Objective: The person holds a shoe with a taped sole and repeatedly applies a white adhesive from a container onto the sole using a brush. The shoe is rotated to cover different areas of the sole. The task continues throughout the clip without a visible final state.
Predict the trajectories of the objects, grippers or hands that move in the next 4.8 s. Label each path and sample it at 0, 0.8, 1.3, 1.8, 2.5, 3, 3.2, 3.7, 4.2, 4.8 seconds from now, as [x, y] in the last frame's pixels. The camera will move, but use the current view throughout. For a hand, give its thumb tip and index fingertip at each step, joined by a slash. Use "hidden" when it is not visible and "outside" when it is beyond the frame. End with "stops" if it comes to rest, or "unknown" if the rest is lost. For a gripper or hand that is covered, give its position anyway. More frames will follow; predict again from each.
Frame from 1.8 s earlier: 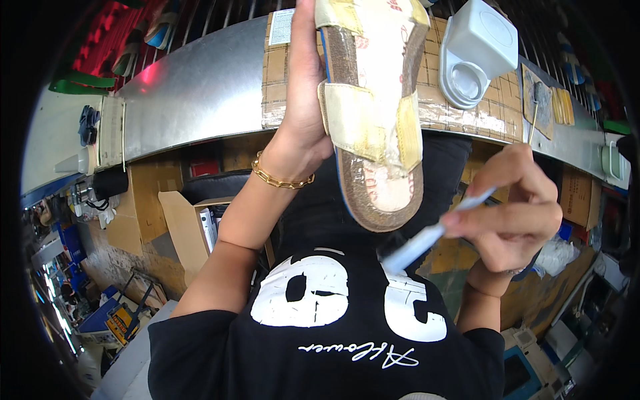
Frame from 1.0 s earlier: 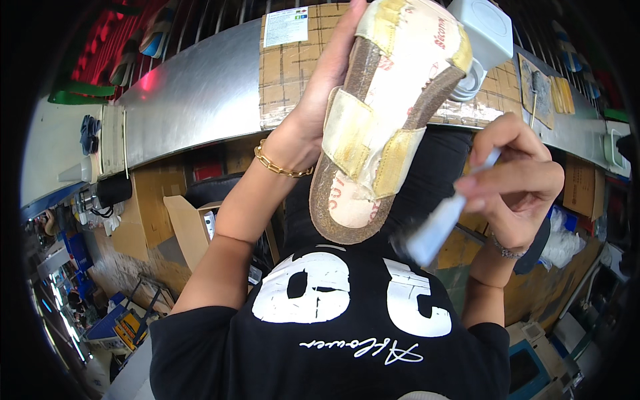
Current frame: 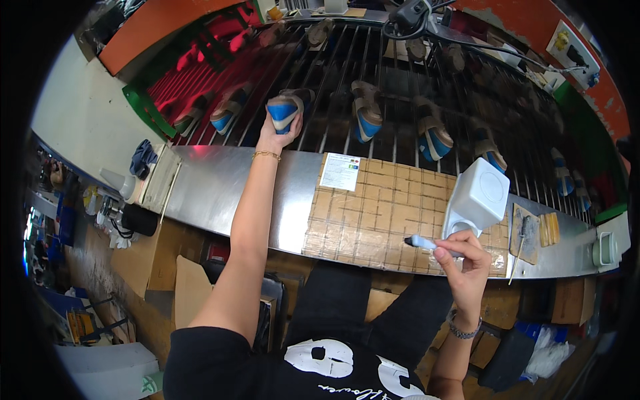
white-handled glue brush: [426, 244] [482, 248] [474, 248] [493, 252] [486, 259] [472, 289] [461, 312] [461, 272] [452, 305] [465, 254]
cream-strap sandal on blue last: [288, 108] [291, 124] stops
cream-strap sandal on blue last: [367, 110] [338, 108] [334, 210] [408, 277] [427, 287] [425, 288] [422, 285] [417, 271] [412, 272] [410, 274]
left hand: [265, 108]/[298, 108] [316, 115]/[356, 122] [308, 207]/[328, 176] [404, 261]/[404, 228] [405, 278]/[410, 228] [399, 274]/[415, 252] [399, 284]/[411, 246] [413, 247]/[398, 211] [393, 248]/[383, 195] [393, 235]/[387, 199]
right hand: [435, 252]/[438, 243] [491, 260]/[494, 249] [482, 253]/[481, 250] [501, 266]/[509, 254] [501, 268]/[509, 257] [488, 294]/[495, 279] [476, 309]/[484, 286] [480, 287]/[485, 272] [466, 311]/[474, 293] [480, 269]/[480, 259]

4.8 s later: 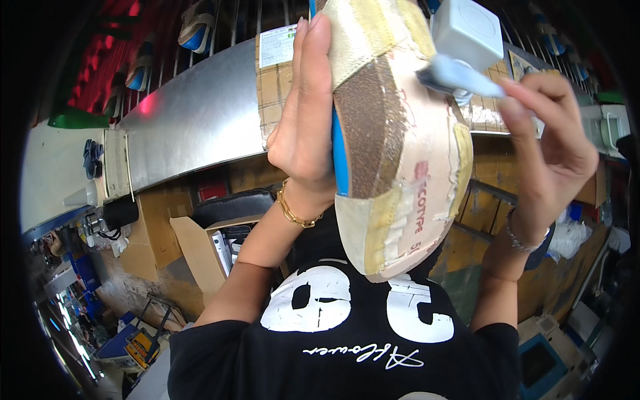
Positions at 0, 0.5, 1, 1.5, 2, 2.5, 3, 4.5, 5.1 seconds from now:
white-handled glue brush: [472, 81] [444, 137] [451, 189] [445, 226] [435, 199] [419, 229] [429, 225] [480, 91] [487, 103]
cream-strap sandal on blue last: [398, 130] [380, 113] [388, 123] [392, 127] [383, 122] [368, 121] [354, 133] [403, 125] [434, 128]
left hand: [350, 75]/[308, 17] [361, 71]/[302, 4] [368, 83]/[302, 9] [384, 99]/[317, 14] [372, 89]/[311, 17] [351, 93]/[315, 33] [367, 98]/[340, 32] [350, 70]/[408, 79] [390, 117]/[432, 120]
right hand: [504, 105]/[500, 86] [483, 152]/[488, 127] [473, 190]/[483, 167] [462, 221]/[474, 205] [459, 205]/[468, 185] [443, 230]/[451, 207] [455, 219]/[458, 201] [498, 109]/[509, 90] [512, 115]/[524, 97]

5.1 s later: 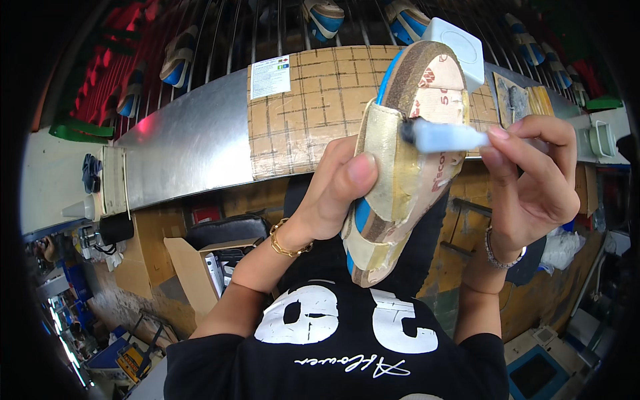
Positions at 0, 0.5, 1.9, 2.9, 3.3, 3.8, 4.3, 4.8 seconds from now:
white-handled glue brush: [456, 138] [429, 208] [415, 184] [388, 261] [389, 266] [396, 268] [386, 62] [420, 127]
cream-strap sandal on blue last: [405, 165] [385, 177] [348, 186] [331, 156] [327, 153] [345, 171] [325, 150] [209, 39]
left hand: [356, 163]/[408, 154] [330, 119]/[406, 113] [272, 96]/[385, 87] [199, 144]/[237, 79] [234, 91]/[307, 64] [282, 71]/[359, 75] [263, 84]/[333, 78] [192, 46]/[223, 34]
right hand: [482, 147]/[492, 130] [461, 200]/[462, 182] [443, 179]/[441, 157] [420, 257]/[416, 237] [416, 254]/[414, 233] [415, 235]/[410, 232] [404, 91]/[399, 75] [434, 133]/[434, 119]

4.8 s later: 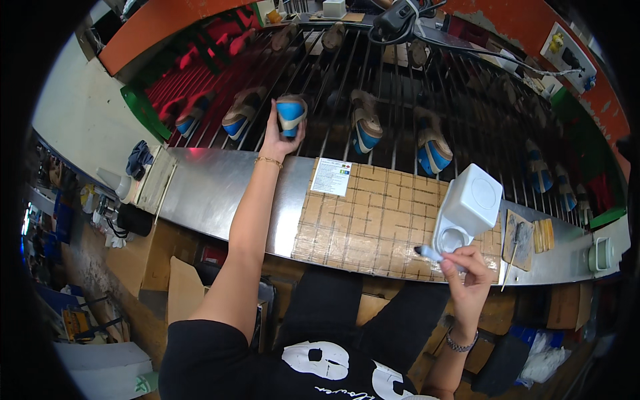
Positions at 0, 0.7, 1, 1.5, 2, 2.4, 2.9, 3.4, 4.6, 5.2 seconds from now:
white-handled glue brush: [436, 256] [475, 260] [462, 249] [462, 252] [452, 276] [468, 267] [451, 301] [441, 287] [431, 295] [412, 319]
cream-strap sandal on blue last: [365, 122] [346, 111] [337, 202] [334, 251] [408, 286] [411, 294] [409, 293] [402, 278] [386, 270] [391, 279]
left hand: [274, 109]/[303, 112] [334, 104]/[351, 108] [311, 171]/[341, 174] [384, 267]/[353, 198] [391, 274]/[389, 253] [389, 285]/[399, 266] [387, 288]/[396, 267] [383, 268]/[384, 244] [388, 246]/[360, 208] [395, 244]/[366, 205]
right hand: [445, 262]/[448, 252] [479, 270]/[482, 259] [473, 260]/[475, 252] [470, 258]/[466, 257] [471, 280]/[479, 268] [486, 276]/[495, 268] [472, 302]/[474, 291] [461, 294]/[465, 280] [446, 299]/[452, 286] [429, 324]/[436, 312]

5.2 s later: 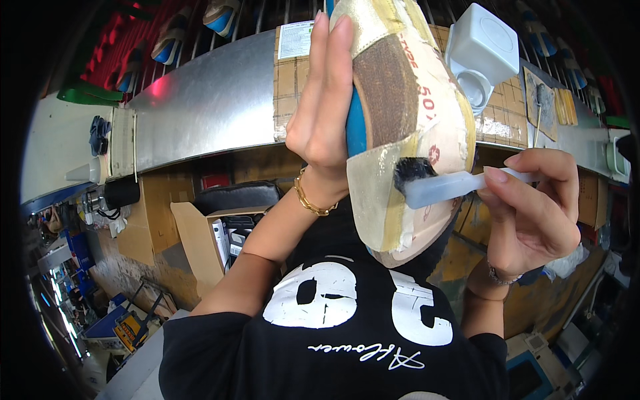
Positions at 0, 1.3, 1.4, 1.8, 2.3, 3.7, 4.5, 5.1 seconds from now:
white-handled glue brush: [450, 186] [413, 241] [408, 225] [426, 206] [435, 197] [467, 111] [477, 160] [477, 157]
cream-strap sandal on blue last: [405, 130] [373, 116] [368, 116] [363, 123] [358, 132] [431, 131] [440, 144] [435, 151]
left hand: [399, 79]/[339, 27] [361, 82]/[335, 31] [368, 87]/[342, 34] [375, 94]/[356, 44] [364, 102]/[347, 53] [386, 72]/[438, 88] [393, 80]/[449, 105] [392, 58]/[456, 85]
right hand: [475, 193]/[486, 172] [437, 223]/[434, 212] [439, 211]/[435, 194] [451, 208]/[456, 192] [453, 195]/[456, 176] [497, 122]/[506, 102] [504, 166]/[512, 140] [507, 158]/[508, 132]

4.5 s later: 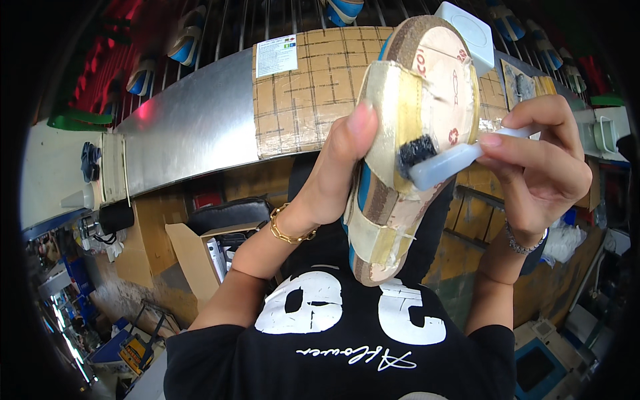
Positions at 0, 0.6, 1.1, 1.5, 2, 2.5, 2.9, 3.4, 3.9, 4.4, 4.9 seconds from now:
white-handled glue brush: [452, 161] [452, 158] [436, 160] [440, 131] [433, 183] [442, 225] [420, 167] [415, 214] [407, 248] [420, 251] [352, 89]
cream-strap sandal on blue last: [412, 150] [407, 158] [383, 135] [391, 145] [386, 154] [379, 148] [342, 112] [342, 119] [377, 136] [375, 142] [293, 114]
left hand: [355, 96]/[422, 109] [351, 75]/[426, 89] [299, 59]/[394, 55] [301, 55]/[405, 58] [292, 58]/[392, 49] [266, 57]/[348, 33] [206, 94]/[260, 34] [224, 65]/[288, 27] [296, 20]/[369, 22] [311, 20]/[384, 33] [233, 64]/[294, 56]
right hand: [480, 163]/[484, 138] [483, 155]/[480, 130] [457, 157]/[463, 130] [471, 138]/[477, 116] [460, 183]/[462, 151] [459, 205]/[461, 174] [446, 187]/[451, 164] [436, 223]/[432, 206] [439, 217]/[426, 211] [429, 227]/[425, 214] [397, 78]/[393, 62]

